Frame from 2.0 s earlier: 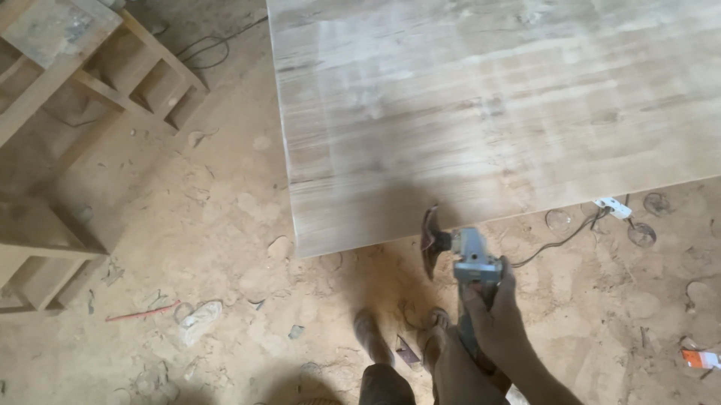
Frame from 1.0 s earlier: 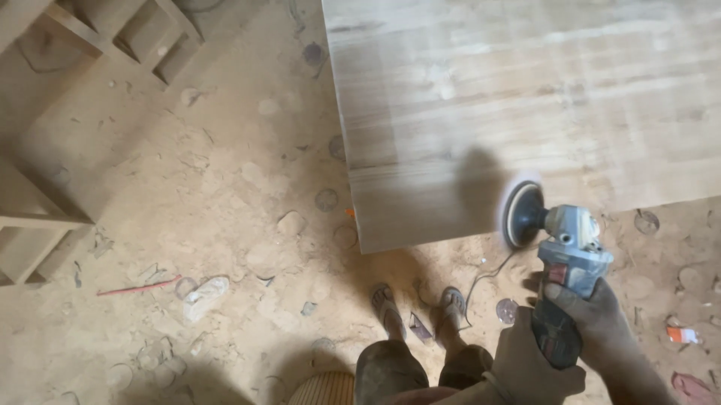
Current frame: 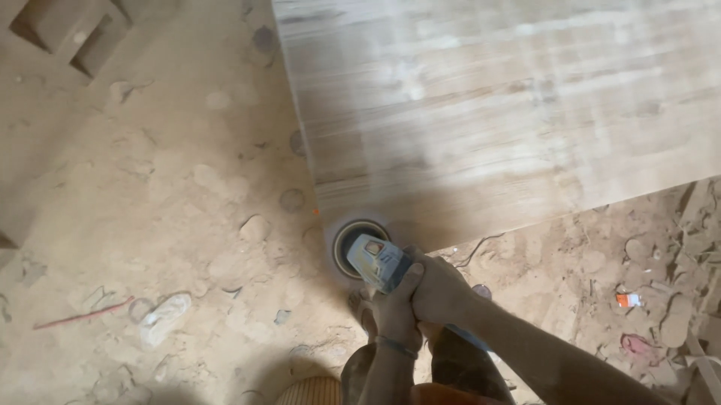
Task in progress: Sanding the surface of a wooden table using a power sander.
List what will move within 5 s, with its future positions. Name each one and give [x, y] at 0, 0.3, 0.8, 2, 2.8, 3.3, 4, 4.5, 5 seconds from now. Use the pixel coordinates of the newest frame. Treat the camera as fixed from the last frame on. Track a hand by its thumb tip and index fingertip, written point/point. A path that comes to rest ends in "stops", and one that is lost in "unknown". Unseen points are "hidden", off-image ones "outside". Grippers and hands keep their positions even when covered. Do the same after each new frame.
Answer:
blue corded power sander: [403, 281] [478, 278] [609, 285] [462, 277] [563, 269] [682, 273] [400, 258] [450, 246] [598, 228]
left hand: [418, 270]/[410, 256] [498, 270]/[480, 264] [639, 280]/[614, 272] [489, 273]/[476, 262] [586, 263]/[570, 254] outside/[680, 245] [420, 252]/[414, 245] [459, 235]/[455, 228] [621, 221]/[600, 217]
right hand: [403, 292]/[401, 267] [475, 301]/[473, 263] [594, 300]/[591, 272] [461, 294]/[460, 259] [551, 281]/[551, 255] [646, 287]/[647, 273] [406, 273]/[404, 256] [443, 258]/[439, 232] [571, 241]/[584, 214]

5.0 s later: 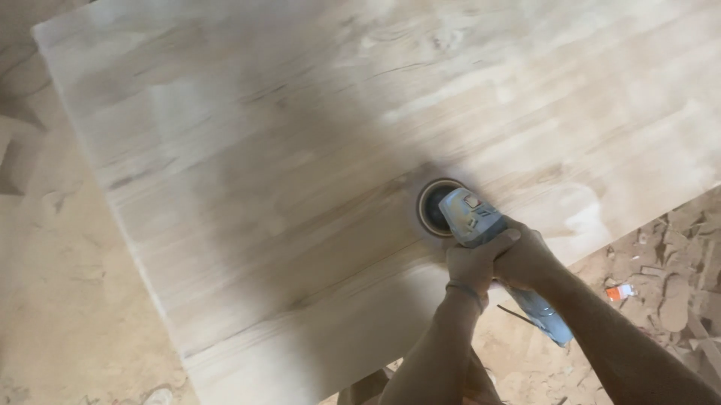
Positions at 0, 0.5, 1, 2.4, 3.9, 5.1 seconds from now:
blue corded power sander: [496, 242] [574, 214] [344, 253] [546, 179] [444, 164] [230, 290]
left hand: [510, 235]/[498, 228] [604, 190]/[568, 198] [352, 248]/[358, 246] [579, 150]/[532, 164] [440, 132]/[425, 116] [205, 251]/[192, 244]
right hand: [474, 262]/[484, 228] [546, 227]/[548, 221] [343, 270]/[344, 246] [524, 194]/[524, 190] [440, 191]/[437, 178] [224, 308]/[240, 274]

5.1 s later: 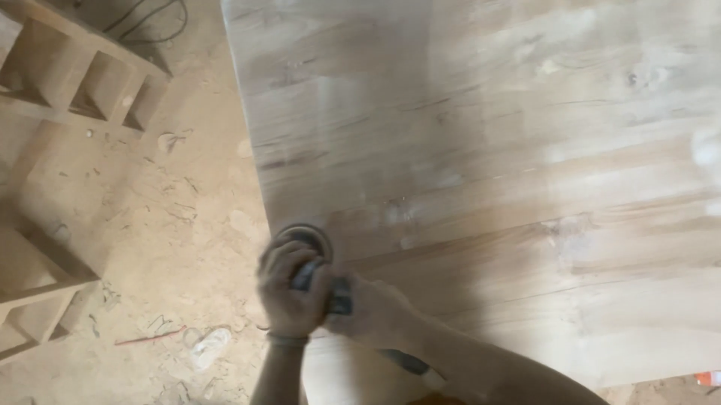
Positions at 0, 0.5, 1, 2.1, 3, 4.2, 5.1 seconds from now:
blue corded power sander: [344, 304] [511, 246] outside [356, 240] [583, 219] [371, 284] [440, 289]
left hand: [333, 265]/[322, 255] [512, 199]/[501, 185] outside [340, 204]/[332, 193] [593, 171]/[581, 155] [375, 245]/[361, 236] [456, 259]/[446, 241]
right hand: [332, 317]/[346, 283] [491, 260]/[493, 231] [698, 219]/[690, 210] [344, 254]/[354, 229] [555, 231]/[561, 213] [359, 300]/[365, 280] [434, 286]/[434, 280]

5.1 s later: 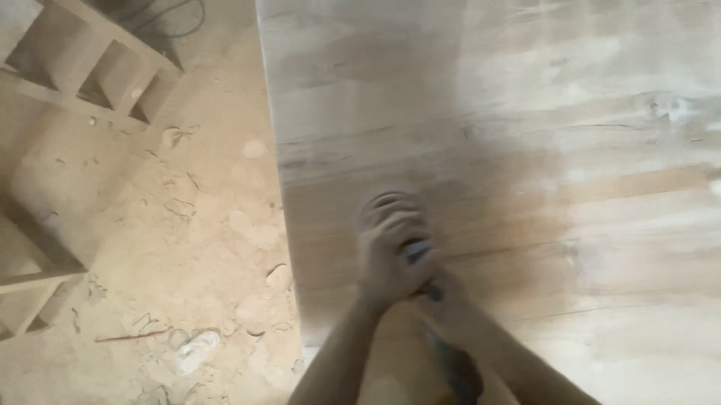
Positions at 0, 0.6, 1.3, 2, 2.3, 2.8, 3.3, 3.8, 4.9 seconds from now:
blue corded power sander: [428, 287] [490, 290] [454, 272] [593, 223] [621, 221] [375, 222] [391, 216] [436, 226] [375, 206]
left hand: [445, 256]/[436, 238] [490, 257]/[481, 245] [468, 238]/[462, 226] [605, 169]/[595, 159] [673, 183]/[657, 167] [379, 212]/[351, 212] [391, 203]/[388, 208] [455, 211]/[427, 218] [347, 197]/[341, 200]
right hand: [423, 285]/[424, 279] [475, 308]/[474, 288] [445, 270]/[444, 265] [557, 233]/[560, 228] [612, 211]/[593, 224] [376, 220]/[377, 210] [381, 221]/[385, 211] [442, 217]/[434, 216] [379, 217]/[382, 207]

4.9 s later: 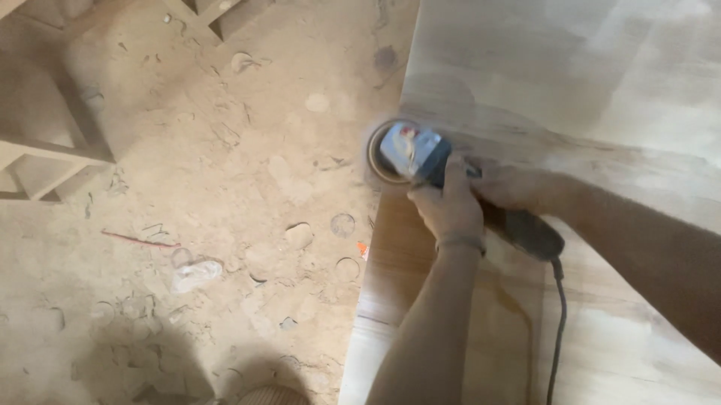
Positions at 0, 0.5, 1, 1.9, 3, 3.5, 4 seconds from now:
blue corded power sander: [460, 180] [394, 312] [383, 321] outside outside outside outside
left hand: [448, 158]/[429, 163] [394, 291]/[382, 284] [371, 318]/[368, 299] outside outside outside outside
right hand: [458, 193]/[456, 187] [392, 302]/[393, 290] [374, 333]/[383, 326] outside outside outside outside

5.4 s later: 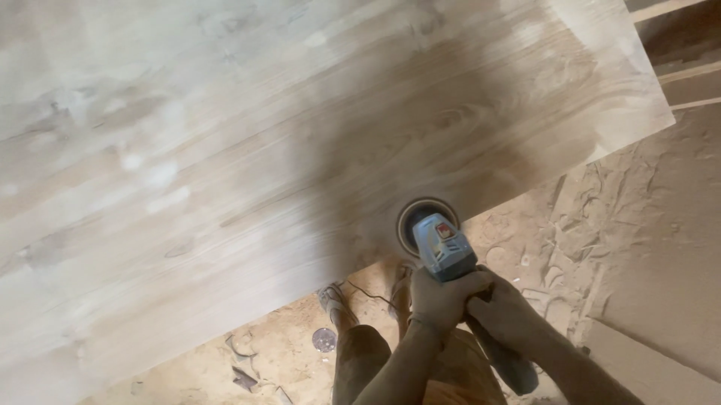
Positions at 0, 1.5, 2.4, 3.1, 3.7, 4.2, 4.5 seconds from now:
blue corded power sander: [464, 287] [495, 251] [631, 184] [639, 164] [627, 167] [514, 234] [573, 188]
left hand: [482, 275]/[475, 270] [528, 259]/[497, 251] [683, 165]/[653, 171] [688, 143]/[651, 155] [680, 151]/[630, 163] [552, 219]/[539, 217] [604, 174]/[585, 174]
right hand: [468, 306]/[457, 289] [498, 253]/[487, 261] [616, 204]/[606, 206] [620, 178]/[610, 187] [622, 180]/[604, 189] [528, 246]/[511, 228] [572, 211]/[557, 201]

